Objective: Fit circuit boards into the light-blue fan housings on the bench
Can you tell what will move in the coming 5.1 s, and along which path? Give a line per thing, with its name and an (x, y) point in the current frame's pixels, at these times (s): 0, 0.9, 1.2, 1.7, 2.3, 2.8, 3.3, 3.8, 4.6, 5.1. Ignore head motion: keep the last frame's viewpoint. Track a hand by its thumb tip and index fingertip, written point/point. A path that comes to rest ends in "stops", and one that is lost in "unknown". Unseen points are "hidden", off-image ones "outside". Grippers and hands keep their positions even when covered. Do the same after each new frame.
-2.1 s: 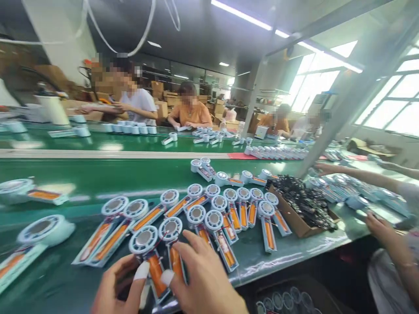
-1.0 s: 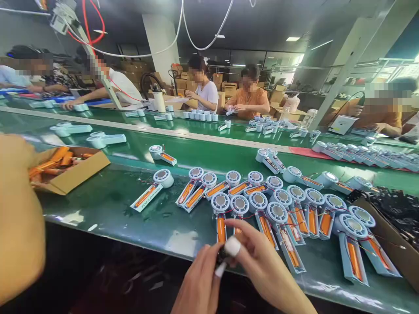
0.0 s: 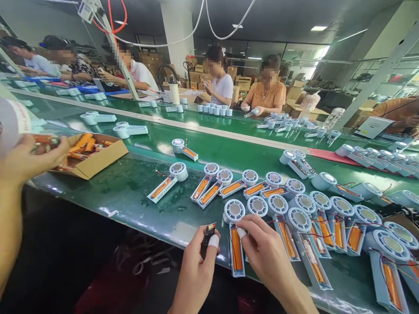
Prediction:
light-blue fan housing with orange battery: (236, 233) (236, 250) (236, 250) (235, 253) (232, 255) (234, 255) (231, 257) stops
narrow black circuit board: (208, 238) (211, 254) (212, 254) (216, 255) (216, 257) (216, 255) (218, 249) (215, 254) (213, 255) (209, 260)
left hand: (217, 235)/(218, 232) (227, 249)/(227, 251) (225, 248)/(226, 247) (216, 257)/(226, 255) (208, 265)/(223, 256) (212, 260)/(226, 258) (216, 256)/(224, 240) (217, 260)/(225, 253) (214, 262)/(221, 256) (212, 262)/(215, 253)
right hand: (246, 230)/(233, 229) (239, 252)/(225, 250) (238, 248)/(225, 244) (232, 249)/(224, 258) (230, 252)/(222, 262) (230, 253)/(220, 250) (250, 258)/(239, 254) (227, 249)/(223, 247) (229, 258)/(217, 260) (231, 257)/(219, 254)

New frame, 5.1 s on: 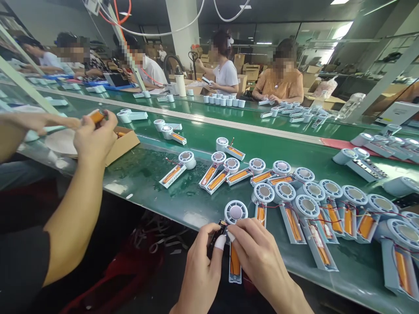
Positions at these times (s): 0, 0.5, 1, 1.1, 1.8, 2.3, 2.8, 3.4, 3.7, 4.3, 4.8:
light-blue fan housing with orange battery: (236, 236) (236, 237) (234, 238) (233, 238) (231, 241) (232, 227) (235, 224) stops
left hand: (220, 238)/(222, 231) (216, 242)/(227, 229) (218, 237)/(228, 228) (217, 237)/(226, 230) (211, 247)/(225, 228) (217, 228)/(229, 218) (214, 239)/(234, 223) (216, 231)/(224, 219) (214, 228)/(221, 213) (215, 230)/(226, 216) (216, 229)/(226, 219)
right hand: (237, 234)/(225, 231) (235, 229)/(230, 236) (231, 227)/(223, 229) (230, 226)/(222, 229) (239, 243)/(232, 245) (243, 233)/(234, 239) (237, 219)/(228, 218) (235, 221)/(224, 221) (232, 219)/(227, 223) (234, 218)/(229, 228) (230, 217)/(226, 225)

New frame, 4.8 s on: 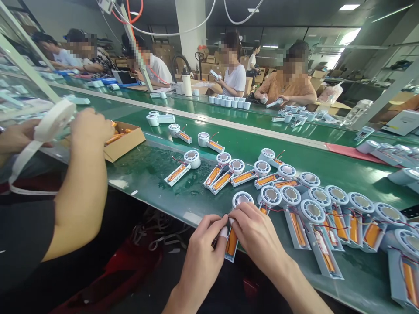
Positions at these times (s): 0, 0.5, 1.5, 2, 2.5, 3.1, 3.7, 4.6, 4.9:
light-blue fan housing with orange battery: (238, 223) (240, 224) (235, 235) (230, 232) (233, 228) (229, 227) (233, 234) (239, 230) (237, 230)
narrow black circuit board: hidden (222, 236) (251, 255) (255, 254) (260, 258) (254, 236) (246, 258) (257, 257) (255, 257)
left hand: (222, 229)/(232, 219) (223, 227)/(236, 222) (238, 227)/(239, 242) (229, 222)/(237, 217) (246, 238)/(240, 219) (230, 225)/(227, 215) (229, 231)/(237, 225) (249, 233)/(247, 216) (238, 228)/(238, 218)
right hand: (235, 218)/(231, 225) (235, 221)/(232, 224) (239, 232)/(238, 231) (245, 226)/(242, 220) (250, 227)/(248, 219) (247, 236)/(247, 216) (243, 269)/(255, 283) (258, 231)/(254, 265) (256, 233)/(253, 266)

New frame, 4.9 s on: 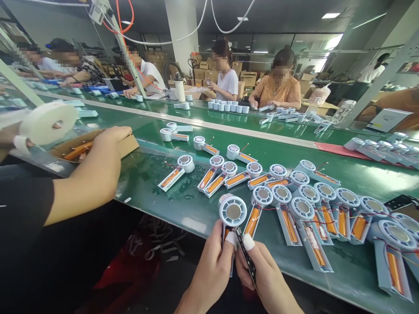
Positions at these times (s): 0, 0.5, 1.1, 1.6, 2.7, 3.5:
narrow black circuit board: (246, 256) (240, 250) (245, 248) (243, 251) (251, 249) (239, 238)
left hand: (230, 230)/(231, 219) (225, 231)/(230, 223) (234, 230)/(238, 229) (238, 234)/(243, 229) (236, 227)/(241, 218) (226, 224)/(225, 213)
right hand: (246, 233)/(245, 266) (242, 253)/(236, 237) (249, 253)/(236, 241) (244, 257)/(236, 240) (247, 253)/(247, 235) (239, 249)/(239, 225)

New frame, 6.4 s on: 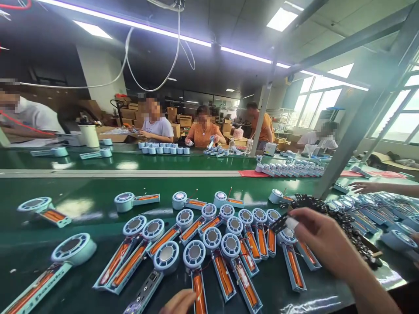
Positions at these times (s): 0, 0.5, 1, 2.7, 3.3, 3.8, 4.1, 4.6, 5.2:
light-blue fan housing with orange battery: (197, 277) (197, 277) (195, 276) outside outside outside outside outside outside
narrow black circuit board: (283, 222) outside (176, 297) outside outside outside outside outside outside
right hand: (289, 224)/(285, 222) (223, 267)/(219, 265) (201, 283)/(192, 281) outside outside outside outside (202, 310)/(191, 307) outside

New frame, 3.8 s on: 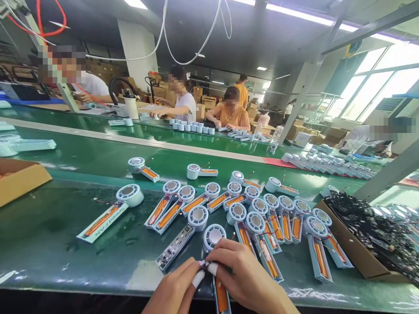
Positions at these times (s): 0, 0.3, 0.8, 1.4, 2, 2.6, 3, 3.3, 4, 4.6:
light-blue fan housing with orange battery: (218, 263) (217, 264) (209, 273) (209, 274) (210, 273) (211, 273) (211, 272) (210, 272) (209, 274) (207, 276)
narrow black circuit board: (202, 266) (201, 269) (189, 275) (195, 270) (195, 270) (194, 274) (193, 278) (190, 283) (182, 281) (192, 291)
left hand: (197, 276)/(208, 280) (197, 273)/(206, 283) (187, 279)/(190, 259) (188, 289)/(199, 289) (196, 278)/(204, 274) (189, 285)/(196, 265) (190, 286)/(199, 267) (195, 282)/(201, 262) (189, 278)/(200, 265) (180, 291)/(201, 256)
right hand: (214, 264)/(202, 270) (214, 264)/(205, 260) (230, 261)/(221, 256) (210, 263)/(202, 265) (208, 269)/(199, 275) (214, 260)/(206, 267) (217, 259)/(206, 269) (208, 265)/(201, 269) (203, 262)/(196, 271) (208, 284)/(199, 292)

